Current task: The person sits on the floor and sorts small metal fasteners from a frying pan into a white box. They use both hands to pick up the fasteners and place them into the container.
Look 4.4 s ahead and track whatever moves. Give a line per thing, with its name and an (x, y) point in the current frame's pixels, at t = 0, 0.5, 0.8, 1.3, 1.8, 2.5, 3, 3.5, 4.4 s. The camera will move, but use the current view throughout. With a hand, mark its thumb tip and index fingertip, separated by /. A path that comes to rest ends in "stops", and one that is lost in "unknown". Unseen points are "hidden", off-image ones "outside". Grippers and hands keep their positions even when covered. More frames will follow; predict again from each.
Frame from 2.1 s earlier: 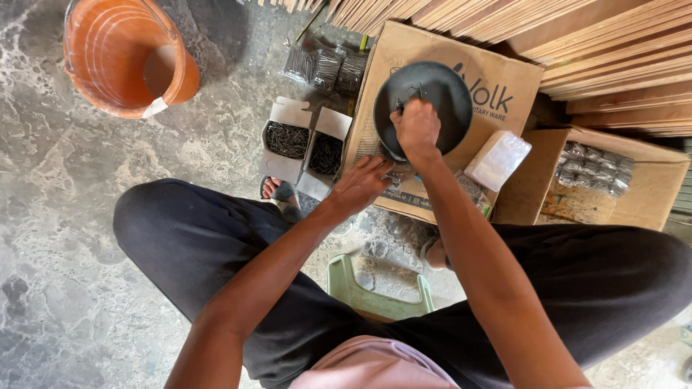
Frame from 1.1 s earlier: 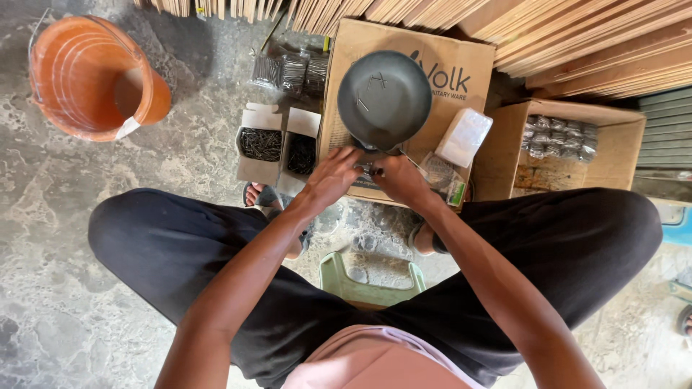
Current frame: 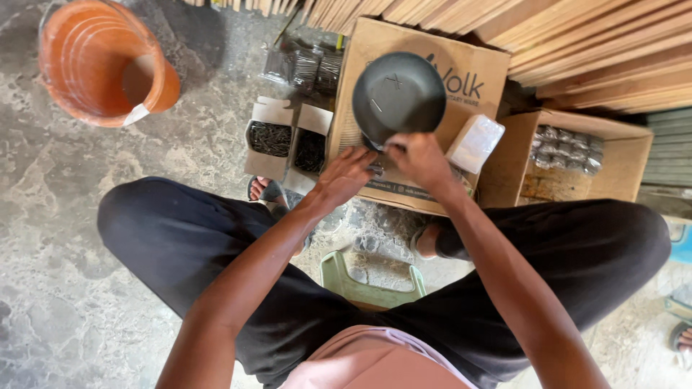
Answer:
right hand: (387, 154)/(386, 152) (379, 115)/(387, 109) (375, 107)/(386, 107) (375, 110)/(383, 106) (399, 118)/(403, 111) (377, 118)/(386, 115) (380, 153)/(384, 143) (375, 176)/(381, 172) (400, 147)/(396, 142)

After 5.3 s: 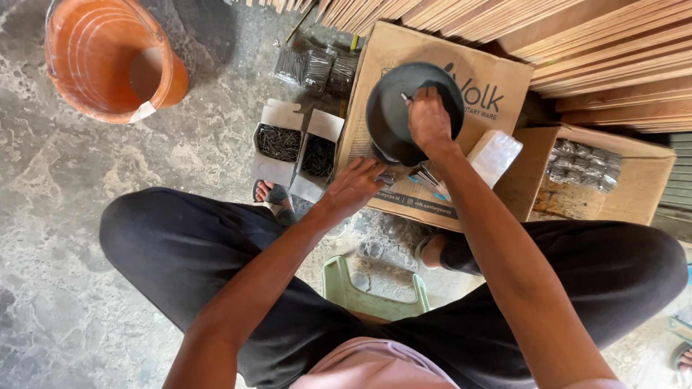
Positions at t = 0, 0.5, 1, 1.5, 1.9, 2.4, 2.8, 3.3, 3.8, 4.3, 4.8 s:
small cluster of dark nails: (409, 98) (418, 145) (394, 186) hidden hidden hidden hidden hidden hidden hidden hidden
right hand: (409, 103)/(420, 98) (420, 152)/(417, 146) (389, 190)/(394, 187) (394, 193)/(392, 189) (400, 191)/(399, 188) (403, 104)/(411, 96) (398, 107)/(408, 105) (395, 198)/(401, 194) (393, 191)/(398, 189) (394, 203)/(397, 196) (393, 192)/(397, 192)

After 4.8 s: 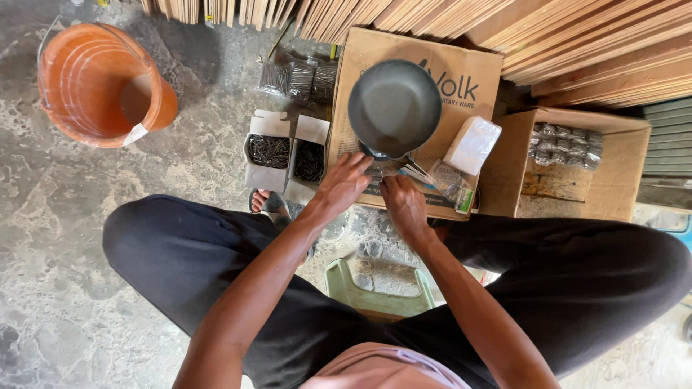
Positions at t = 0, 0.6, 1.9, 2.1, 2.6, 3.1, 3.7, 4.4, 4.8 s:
small clear plastic bag of nails: (374, 175) (374, 175) (382, 192) (381, 194) (383, 193) (382, 192) (385, 194) (387, 187) (389, 187)
left hand: (367, 183)/(363, 185) (366, 184)/(366, 188) (379, 191)/(373, 196) (374, 196)/(370, 196) (374, 197)/(374, 191) (375, 206)/(370, 203) (379, 208)/(378, 210) (385, 197)/(376, 190) (388, 185)/(387, 184)
right hand: (381, 186)/(386, 185) (378, 183)/(383, 181) (388, 189)/(391, 199) (388, 191)/(389, 200) (392, 192)/(393, 203) (388, 199)/(392, 204) (385, 195)/(390, 199) (383, 193)/(394, 193) (392, 186)/(395, 182)

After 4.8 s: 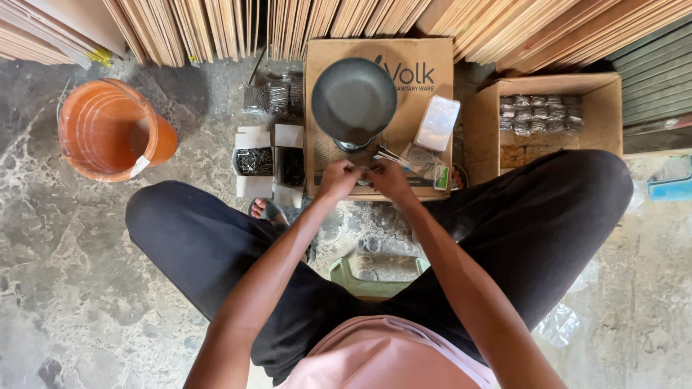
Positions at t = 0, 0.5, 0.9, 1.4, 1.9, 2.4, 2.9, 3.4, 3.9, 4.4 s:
left hand: (360, 172)/(361, 173) (361, 165)/(357, 172) (361, 171)/(360, 168) (363, 175)/(364, 175) (355, 180)/(358, 183) (354, 181)/(356, 178) (357, 178)/(358, 176) (352, 180)/(357, 176) (356, 188)/(357, 180) (362, 182)/(360, 179)

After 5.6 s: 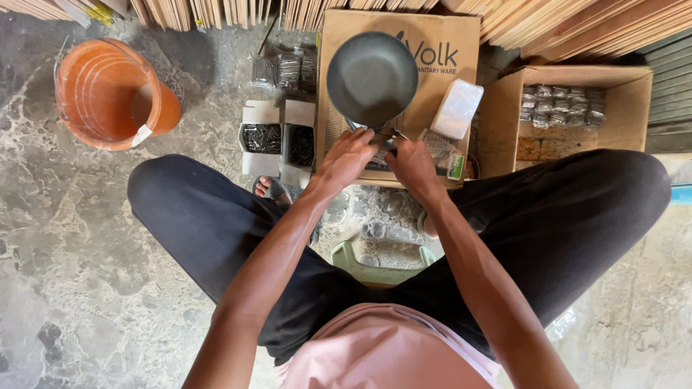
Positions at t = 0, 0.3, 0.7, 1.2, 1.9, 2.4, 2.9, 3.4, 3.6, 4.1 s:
left hand: (364, 157)/(370, 160) (373, 158)/(372, 150) (374, 160)/(375, 153) (373, 158)/(378, 146) (376, 166)/(372, 166) (377, 160)/(377, 155) (375, 157)/(378, 157) (376, 166)/(375, 162) (375, 166)/(375, 164) (375, 154)/(377, 160)
right hand: (389, 157)/(393, 157) (384, 154)/(389, 148) (389, 157)/(391, 156) (378, 165)/(376, 154) (387, 148)/(390, 144) (383, 157)/(386, 161) (393, 143)/(389, 150) (381, 161)/(386, 157) (381, 162)/(385, 154) (396, 145)/(389, 155)

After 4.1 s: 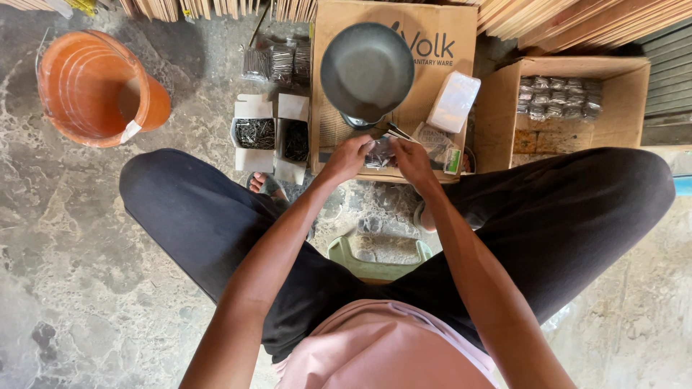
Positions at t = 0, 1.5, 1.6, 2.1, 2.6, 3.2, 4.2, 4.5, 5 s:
left hand: (371, 149)/(373, 154) (371, 163)/(374, 154) (371, 161)/(375, 154) (372, 146)/(375, 152) (375, 147)/(378, 145) (370, 150)/(376, 144) (373, 164)/(376, 150) (372, 163)/(373, 149) (374, 154)/(378, 150)
right hand: (392, 139)/(385, 149) (374, 159)/(381, 153) (378, 158)/(382, 154) (382, 155)/(383, 155) (381, 159)/(383, 161) (379, 158)/(381, 151) (385, 158)/(388, 156) (378, 159)/(383, 155) (379, 160)/(382, 155)

